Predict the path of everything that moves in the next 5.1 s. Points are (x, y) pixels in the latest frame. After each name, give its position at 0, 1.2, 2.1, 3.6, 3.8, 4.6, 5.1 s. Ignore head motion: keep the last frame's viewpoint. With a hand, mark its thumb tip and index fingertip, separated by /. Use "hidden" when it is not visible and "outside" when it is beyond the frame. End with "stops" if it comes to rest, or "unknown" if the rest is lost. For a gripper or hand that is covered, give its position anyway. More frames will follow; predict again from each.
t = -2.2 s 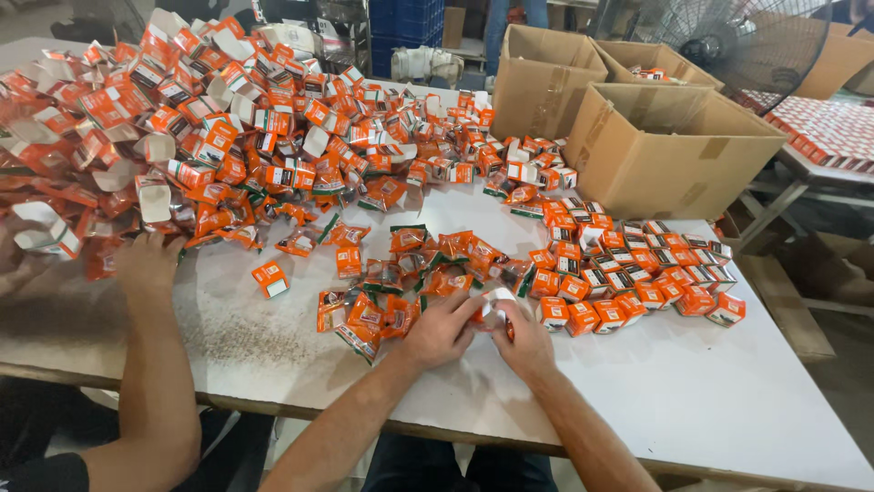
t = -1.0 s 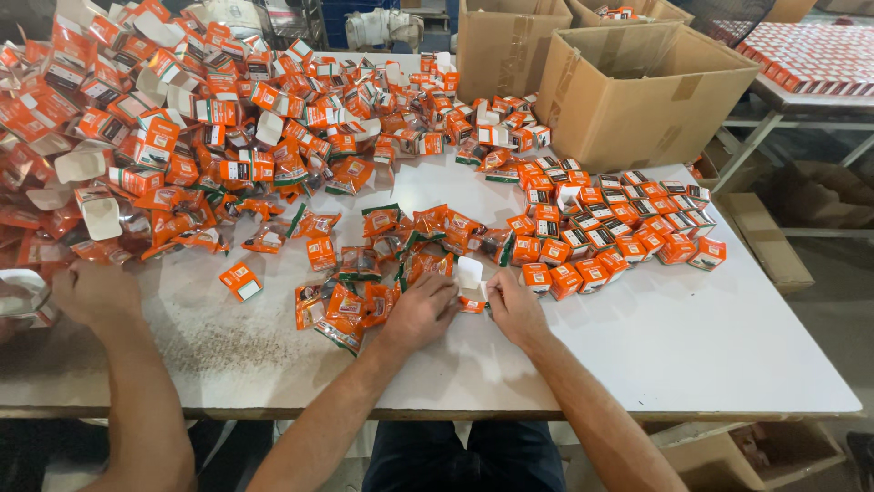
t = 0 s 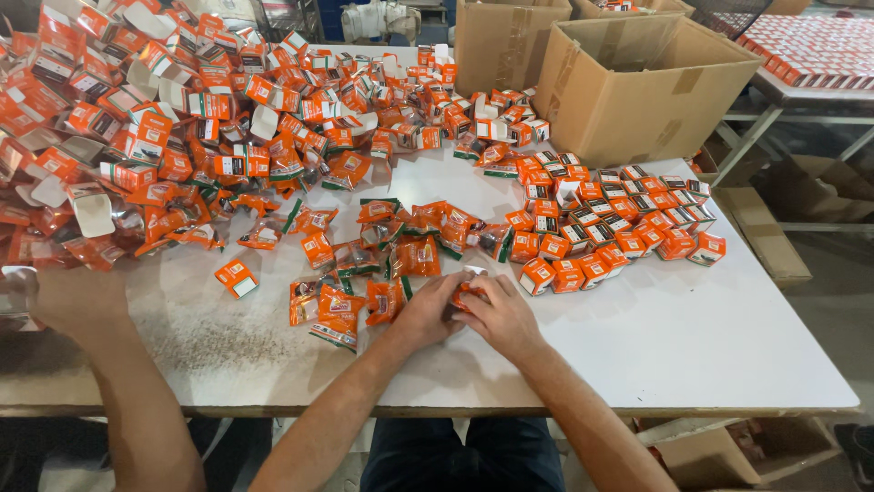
small orange carton: (467, 290) (470, 295) (477, 286) (470, 296) (469, 296) (468, 294) (506, 276)
left hand: (467, 320)/(470, 275) (469, 317)/(471, 280) (461, 311)/(470, 284) (463, 312)/(461, 284) (467, 309)/(459, 277) (464, 311)/(463, 287) (418, 275)/(417, 258)
right hand: (461, 318)/(466, 294) (475, 292)/(479, 282) (472, 298)/(477, 278) (474, 303)/(475, 276) (469, 310)/(470, 283) (468, 307)/(471, 297) (498, 287)/(499, 266)

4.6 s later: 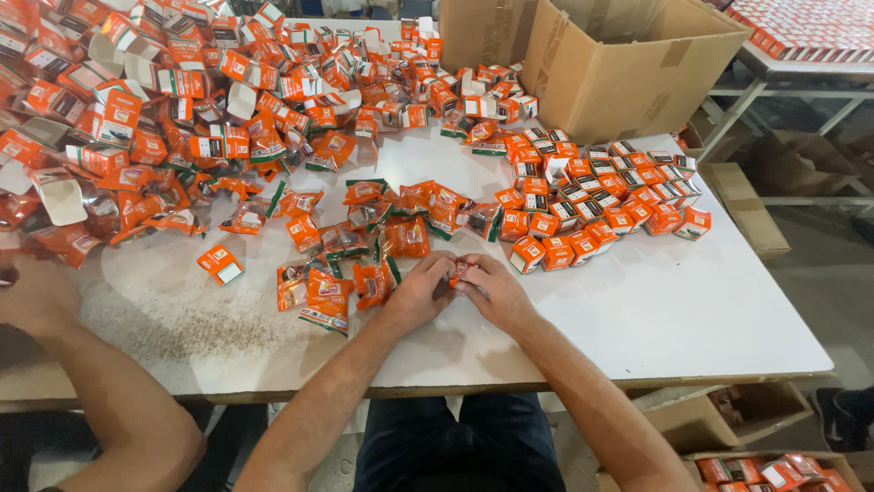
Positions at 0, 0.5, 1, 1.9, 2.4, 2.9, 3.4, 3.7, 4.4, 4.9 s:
small orange carton: (460, 275) (499, 255) (520, 242) stops
orange pouch with green edge: (326, 301) (326, 301) (346, 288) (438, 304) (463, 301) (462, 308) (461, 320) hidden hidden hidden
small orange carton: (220, 264) (220, 264) (220, 264) (220, 264) (220, 264) (279, 225) (374, 174) (412, 179) (495, 190) (495, 190)
small orange carton: hidden hidden hidden hidden hidden hidden hidden hidden (288, 105) (306, 109)
left hand: (456, 293)/(455, 268) (409, 257)/(408, 240) (360, 310)/(356, 292) (392, 282)/(386, 266) (224, 170)/(213, 168) (317, 244)/(295, 191) (397, 200)/(378, 167) (530, 202)/(519, 169) (324, 140)/(319, 112) (346, 129)/(334, 102)
right hand: (460, 288)/(463, 278) (490, 268)/(490, 247) (486, 267)/(485, 247) (441, 313)/(433, 295) (445, 294)/(456, 300) (444, 305)/(456, 305) (440, 322)/(450, 317) (422, 347)/(437, 338) (419, 393)/(428, 386) (437, 392)/(432, 387)

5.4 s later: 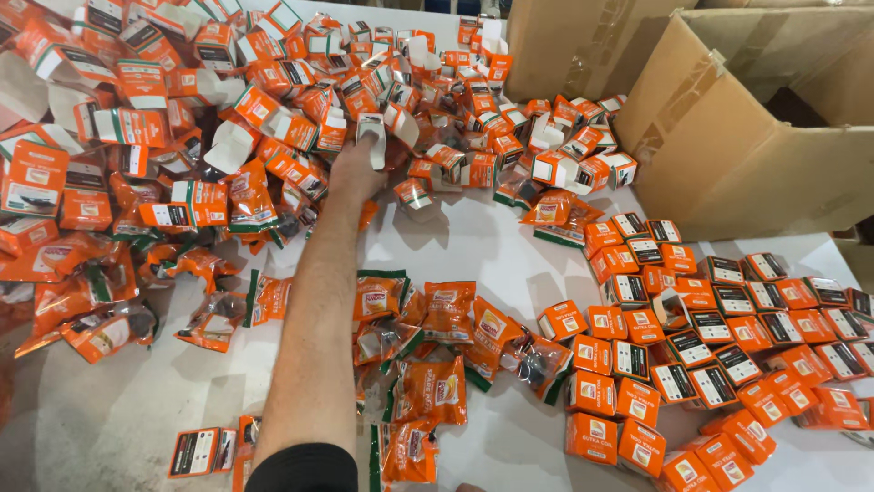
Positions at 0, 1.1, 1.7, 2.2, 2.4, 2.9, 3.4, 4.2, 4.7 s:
orange pouch with green edge: hidden (555, 394) (535, 388) (537, 386) (547, 377) (519, 398) (510, 402) (506, 398) (504, 389)
small orange carton: (369, 139) (497, 408) (500, 401) (507, 385) (510, 379) (480, 350) (509, 409) (507, 408) (507, 396)
left hand: (400, 167)/(383, 129) (468, 391)/(494, 395) (473, 412)/(490, 399) (503, 411)/(493, 383) (507, 403)/(506, 374) (484, 371)/(481, 324) (507, 423)/(520, 380) (508, 414)/(515, 370) (506, 403)/(505, 371)
right hand: outside (526, 386)/(531, 359) (523, 380)/(530, 363) (526, 375)/(533, 362) (535, 367)/(542, 359) (508, 400)/(531, 359) (492, 421)/(524, 402) (514, 399)/(521, 387) (515, 394)/(518, 375)

